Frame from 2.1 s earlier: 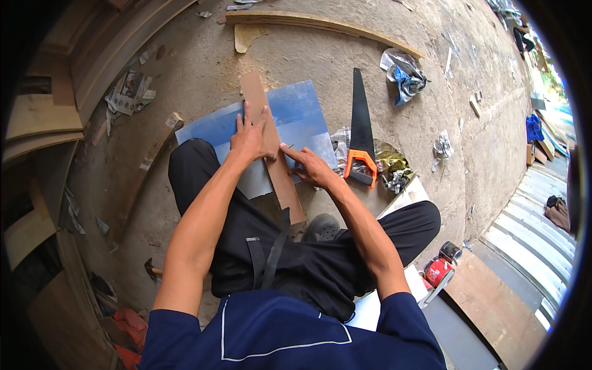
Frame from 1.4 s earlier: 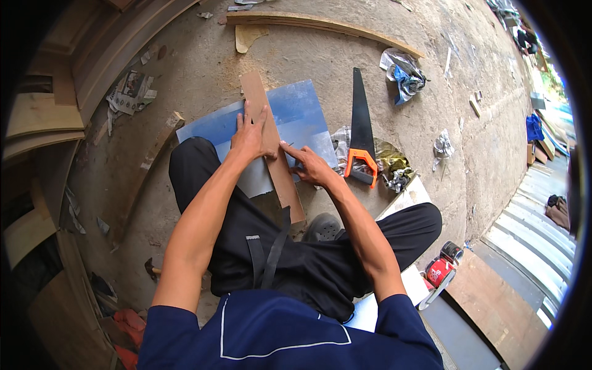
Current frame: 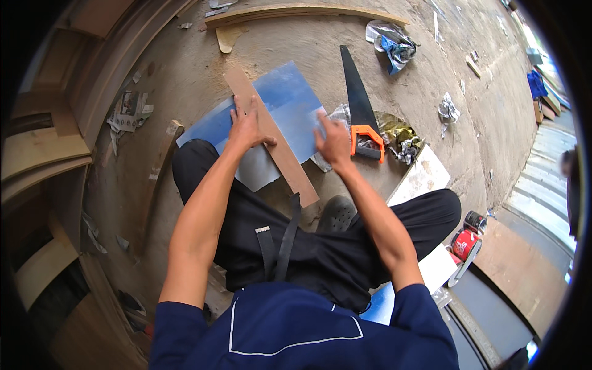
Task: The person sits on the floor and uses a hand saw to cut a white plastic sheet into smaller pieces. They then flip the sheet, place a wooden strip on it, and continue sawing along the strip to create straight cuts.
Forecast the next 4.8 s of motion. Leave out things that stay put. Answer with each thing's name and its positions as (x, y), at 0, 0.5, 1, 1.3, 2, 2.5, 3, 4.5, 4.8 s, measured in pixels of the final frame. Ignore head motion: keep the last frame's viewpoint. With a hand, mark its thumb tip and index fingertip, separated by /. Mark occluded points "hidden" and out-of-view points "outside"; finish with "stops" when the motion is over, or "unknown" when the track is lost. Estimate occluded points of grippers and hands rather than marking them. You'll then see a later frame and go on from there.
right hand: (314, 134)/(318, 113) (287, 178)/(291, 147) (287, 178)/(291, 147) (287, 178)/(291, 146) (286, 179)/(291, 146) (286, 181)/(292, 146) (318, 105)/(319, 102) (305, 164)/(311, 156) (286, 182)/(302, 155)

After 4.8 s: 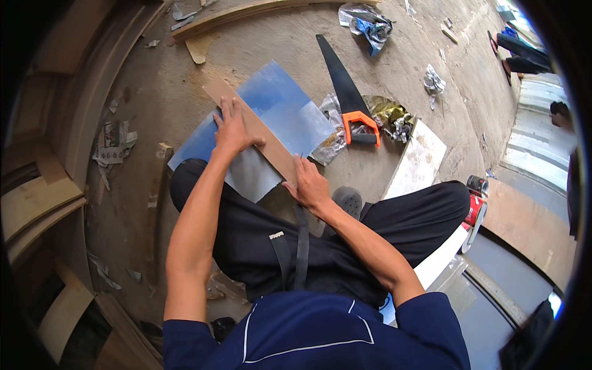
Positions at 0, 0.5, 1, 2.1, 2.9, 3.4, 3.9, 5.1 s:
small thin scoring blade: (301, 155) (298, 156) (298, 158) (274, 110) (244, 93) (242, 93) (242, 93) (301, 162)
right hand: (287, 184)/(298, 154) (289, 183)/(296, 154) (289, 186)/(294, 155) (270, 111)/(267, 107) (243, 95)/(244, 94) (240, 97)/(244, 96) (240, 99)/(244, 98) (300, 165)/(304, 164)

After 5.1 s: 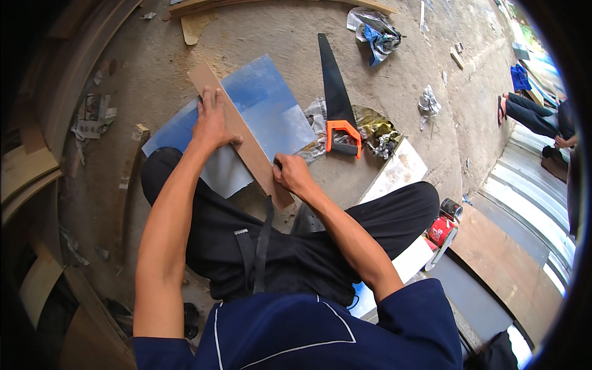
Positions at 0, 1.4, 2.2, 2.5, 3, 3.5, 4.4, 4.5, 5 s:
small thin scoring blade: (277, 163) (226, 81) (226, 79) (225, 79) (234, 92) (259, 133) (266, 109) (250, 91) (230, 81)
right hand: (276, 166)/(280, 165) (225, 86)/(227, 84) (225, 86)/(228, 82) (224, 85)/(227, 82) (233, 96)/(235, 95) (260, 138)/(262, 136) (263, 113)/(263, 113) (245, 96)/(248, 94) (228, 84)/(228, 82)

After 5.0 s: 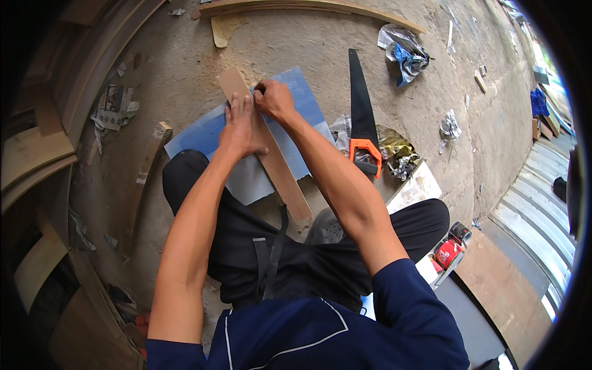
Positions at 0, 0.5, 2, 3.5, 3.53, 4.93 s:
small thin scoring blade: (259, 89) (271, 114) (289, 163) (254, 90) (254, 91) (266, 119)
right hand: (257, 92)/(257, 90) (271, 115)/(271, 115) (294, 166)/(295, 165) (257, 94)/(255, 91) (257, 94)/(256, 91) (271, 121)/(271, 120)

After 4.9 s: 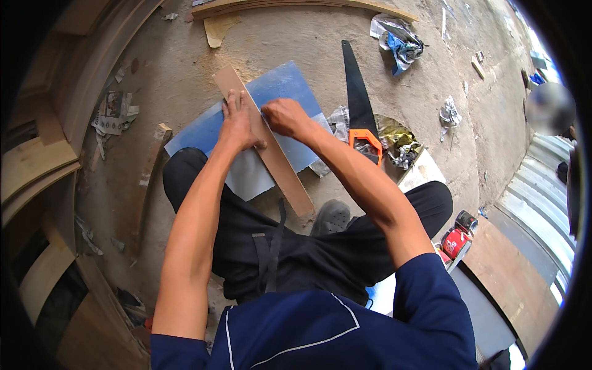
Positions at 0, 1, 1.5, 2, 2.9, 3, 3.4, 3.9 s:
flat wooden strip: (264, 141) (263, 147) (250, 159) (248, 153) (371, 82) (378, 88) (409, 109) (412, 120)
small thin scoring blade: (264, 114) (309, 166) hidden hidden hidden hidden hidden hidden
left hand: (263, 144)/(240, 92) (265, 123)/(230, 95) (271, 133)/(249, 108) (304, 143)/(283, 123) (331, 199)/(334, 168) (328, 197)/(334, 169) (291, 172)/(286, 143) (253, 134)/(228, 112)
right hand: (269, 115)/(268, 115) (310, 177)/(311, 178) (280, 195)/(297, 189) (289, 191)/(300, 189) (386, 111)/(384, 131) (389, 116)/(383, 136) (407, 141)/(399, 155) (412, 153)/(402, 169)

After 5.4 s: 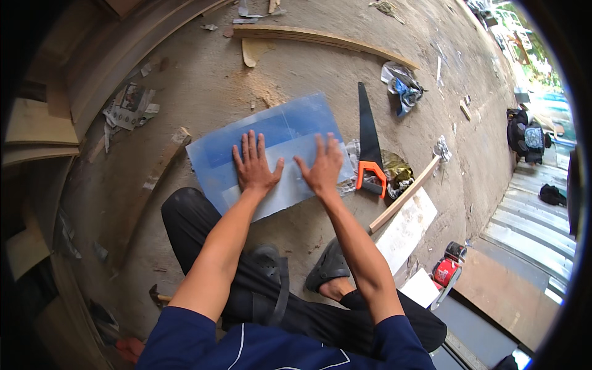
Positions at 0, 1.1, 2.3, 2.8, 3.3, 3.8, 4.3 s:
hand saw with orange handle: (369, 145) (369, 145) (367, 144) (349, 136) (348, 137) stops
left hand: (280, 159)/(258, 134) (271, 149)/(249, 129) (272, 148)/(250, 129) (269, 141)/(252, 122) (309, 197)/(315, 178) (307, 194)/(310, 169) (313, 206)/(310, 180)
right hand: (302, 156)/(325, 138) (322, 128)/(337, 140) (359, 184)/(366, 184) (333, 174)/(347, 166) (329, 174)/(340, 166) stops

